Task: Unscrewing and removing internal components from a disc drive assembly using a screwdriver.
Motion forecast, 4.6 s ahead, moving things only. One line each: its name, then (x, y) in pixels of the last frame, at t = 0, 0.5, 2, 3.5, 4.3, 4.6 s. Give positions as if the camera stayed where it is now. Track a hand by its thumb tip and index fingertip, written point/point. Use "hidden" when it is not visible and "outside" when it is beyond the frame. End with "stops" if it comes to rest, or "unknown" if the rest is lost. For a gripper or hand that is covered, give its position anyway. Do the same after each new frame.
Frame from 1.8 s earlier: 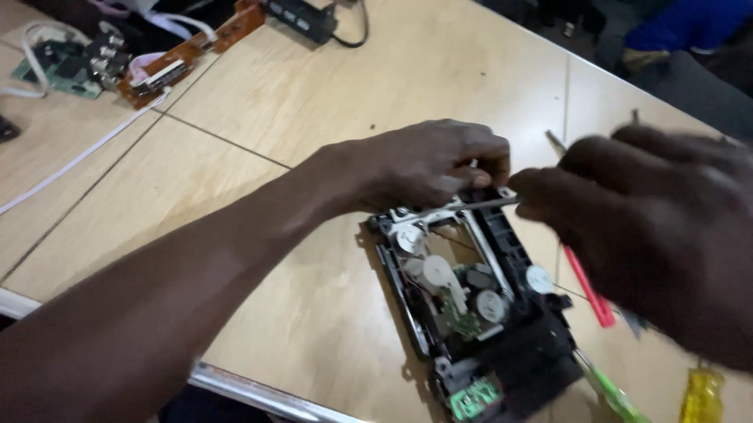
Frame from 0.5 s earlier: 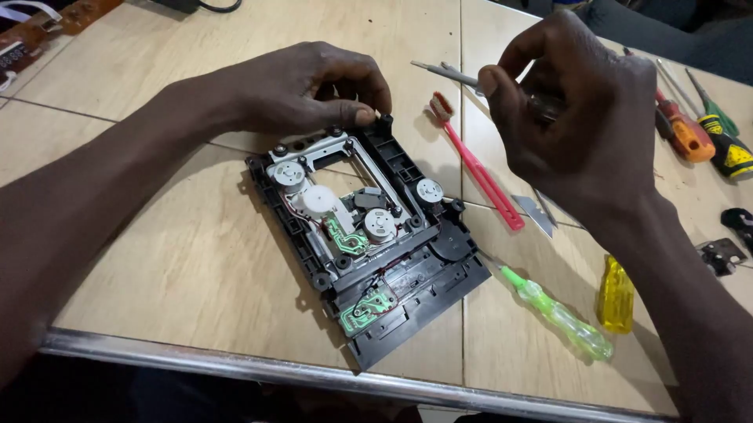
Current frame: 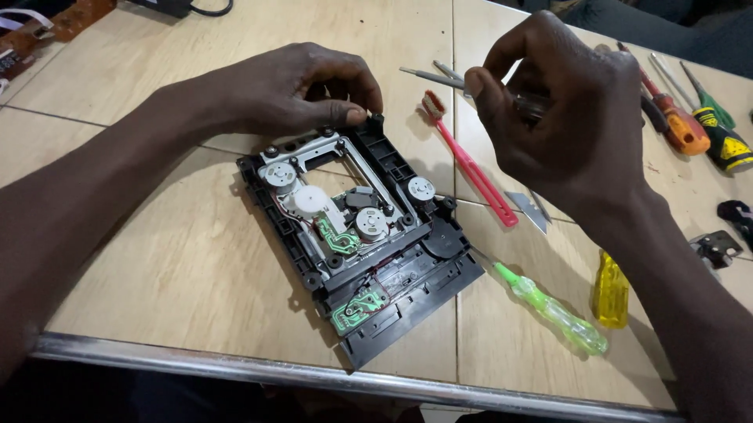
black disc drive assembly: (360, 239) (362, 237) (350, 229) (405, 267) (396, 269) (396, 269)
clear-handled tester screwdriver: (488, 93) (487, 97) (481, 119) (464, 119) (466, 124) (459, 116)
left hand: (366, 119)/(376, 116) (359, 124)/(372, 120) (376, 108)/(372, 122) (361, 129)/(326, 153) (363, 128)/(329, 159) (365, 129)/(331, 159)
right hand: (468, 66)/(505, 83) (465, 73)/(502, 91) (465, 94)/(495, 110) (449, 100)/(483, 113) (453, 104)/(480, 117) (445, 103)/(473, 107)

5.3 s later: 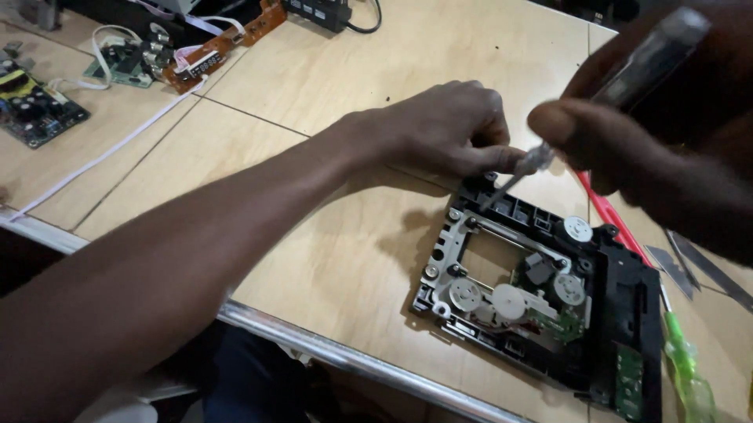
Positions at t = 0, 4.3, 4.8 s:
clear-handled tester screwdriver: (594, 112) (576, 206) (552, 211)
left hand: (527, 164)/(464, 170) (537, 176)/(484, 195) (544, 186)/(459, 176)
right hand: (680, 122)/(676, 118) (542, 221)/(516, 210) unknown

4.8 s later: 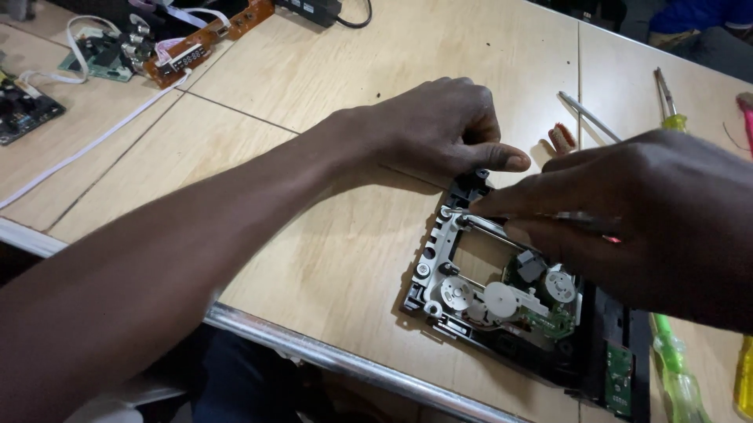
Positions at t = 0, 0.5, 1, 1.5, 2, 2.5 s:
clear-handled tester screwdriver: (536, 193) (511, 199) (485, 205) (625, 187) (689, 254) (679, 248)
left hand: (530, 171)/(446, 162) (530, 171)/(444, 165) (472, 164)/(431, 161) (502, 154)/(424, 142) (500, 152)/(422, 140) (500, 149)/(421, 135)

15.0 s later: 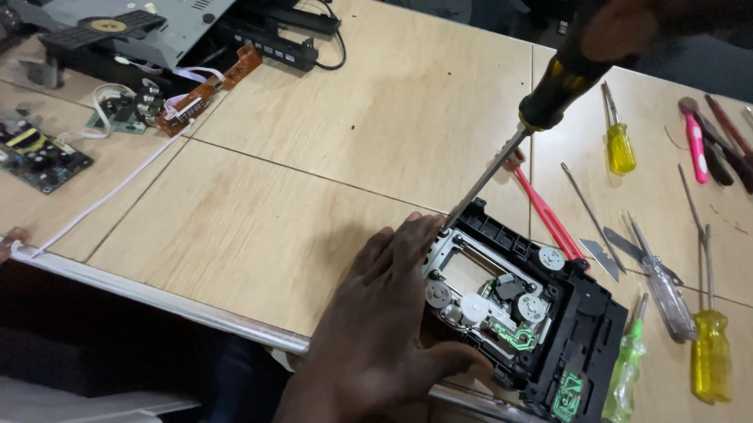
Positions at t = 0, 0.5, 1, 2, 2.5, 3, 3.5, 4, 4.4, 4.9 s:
black disc drive assembly: (518, 311) (512, 314) (503, 317) (503, 312) stops
large black-handled screwdriver: hidden hidden (743, 187) (671, 233) (675, 234) (685, 238) stops
left hand: (486, 368)/(437, 218) (486, 365)/(436, 218) (469, 366)/(419, 219) (466, 359)/(426, 215) (473, 356)/(430, 214) (466, 356)/(434, 218) (474, 358)/(434, 216) stops

